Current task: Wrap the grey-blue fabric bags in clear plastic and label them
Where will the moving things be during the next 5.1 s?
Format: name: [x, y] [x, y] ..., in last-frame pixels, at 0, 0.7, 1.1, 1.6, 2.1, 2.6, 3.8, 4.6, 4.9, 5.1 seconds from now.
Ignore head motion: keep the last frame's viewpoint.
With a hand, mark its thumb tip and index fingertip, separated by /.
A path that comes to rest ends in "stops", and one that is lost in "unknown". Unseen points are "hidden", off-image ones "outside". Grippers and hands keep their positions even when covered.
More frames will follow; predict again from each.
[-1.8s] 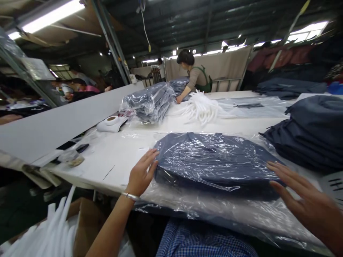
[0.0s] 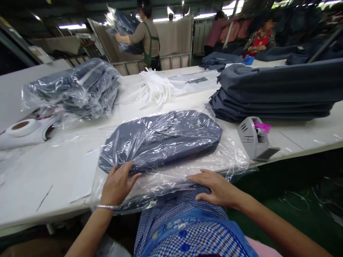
grey-blue fabric bag in clear plastic: [161, 143] [160, 140] [154, 141] [156, 142] [161, 141] [167, 139] [163, 140] [164, 140] [169, 139] [174, 137]
left hand: [139, 175]/[135, 163] [121, 171]/[132, 160] [120, 173]/[133, 163] [121, 172]/[134, 162] [121, 174]/[134, 163] [134, 190]/[137, 182] [130, 184]/[132, 174] [156, 163]/[167, 155] [157, 166]/[167, 156] [159, 166]/[167, 157]
right hand: [197, 190]/[189, 176] [208, 143]/[197, 139] [230, 146]/[214, 141] [198, 181]/[193, 177] [190, 147]/[188, 147] [193, 151]/[188, 148] [199, 171]/[195, 169] [207, 187]/[199, 184] [193, 177]/[182, 173] [172, 185]/[161, 184]

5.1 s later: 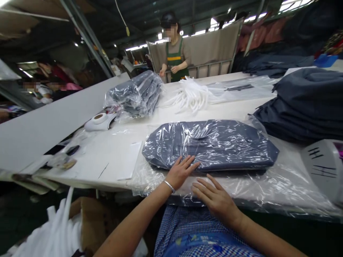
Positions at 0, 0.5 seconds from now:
right hand: [203, 195]/[192, 190] [161, 204]/[163, 205]

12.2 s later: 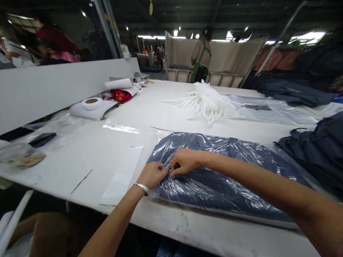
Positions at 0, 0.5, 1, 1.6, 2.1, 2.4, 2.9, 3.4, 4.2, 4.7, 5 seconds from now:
grey-blue fabric bag in clear plastic: [225, 171] [226, 171] [243, 177] [247, 181] [256, 167] [272, 108] [260, 209] [250, 189] stops
white label backing strip: [122, 175] [122, 175] [122, 175] [122, 175] [122, 175] [122, 175] [122, 175] [122, 175] [136, 209] [154, 234] [159, 233]
small white barcode label: hidden hidden hidden hidden hidden hidden hidden hidden [142, 171] [148, 182] [148, 183]
left hand: [168, 170]/[162, 177] [169, 168]/[162, 176] [160, 157]/[155, 159] [204, 192]/[212, 171] [210, 173]/[219, 160] [227, 133]/[208, 129] [219, 203]/[214, 194] [147, 185]/[144, 178] [130, 247]/[136, 224] [149, 193]/[148, 185] [149, 191]/[148, 184]
right hand: [174, 176]/[176, 173] [176, 158]/[182, 154] [247, 231]/[226, 221] [252, 223]/[248, 215] unknown

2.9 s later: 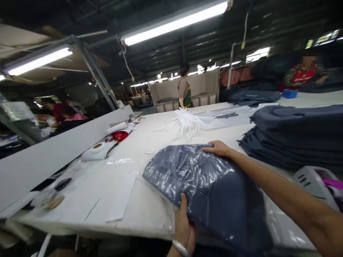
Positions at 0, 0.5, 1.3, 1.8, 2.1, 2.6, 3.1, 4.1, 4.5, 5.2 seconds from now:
grey-blue fabric bag in clear plastic: [209, 189] [205, 178] stops
white label backing strip: [121, 196] [121, 196] [131, 212] [139, 218] [140, 214] [142, 213] [142, 209] [132, 205] [115, 170] [115, 170]
small white barcode label: hidden hidden [136, 188] [140, 194] [139, 194] [140, 194] [141, 194] [128, 193] [107, 192] [176, 185]
left hand: [184, 193]/[187, 190] [139, 197]/[138, 193] [130, 251]/[134, 230] [140, 201]/[140, 196] [140, 200]/[140, 195] [139, 198]/[140, 196] [141, 200]/[141, 196] [125, 195]/[126, 196] [104, 195]/[104, 195] [173, 195]/[175, 189]
right hand: [205, 150]/[209, 151] [168, 175]/[165, 174] [137, 192]/[139, 193] [143, 200]/[142, 201] [143, 200]/[142, 195] [144, 198]/[142, 199] [145, 196]/[144, 204] [141, 190]/[141, 196] [129, 175]/[131, 171] [177, 188]/[174, 187]

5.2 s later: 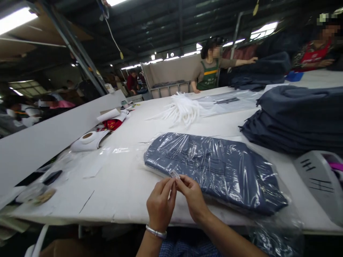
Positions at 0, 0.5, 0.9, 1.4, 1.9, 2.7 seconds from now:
small white barcode label: [175, 176] [197, 163] [198, 144] [196, 146] [197, 149] [197, 150]
left hand: [172, 187]/[174, 180] [194, 160]/[192, 156] [196, 143]/[195, 139] [194, 145]/[194, 140] [194, 147]/[195, 141] [193, 149]/[196, 143]
right hand: [176, 179]/[173, 178] [199, 163]/[197, 160] [200, 145]/[200, 145] [201, 148]/[200, 149] stops

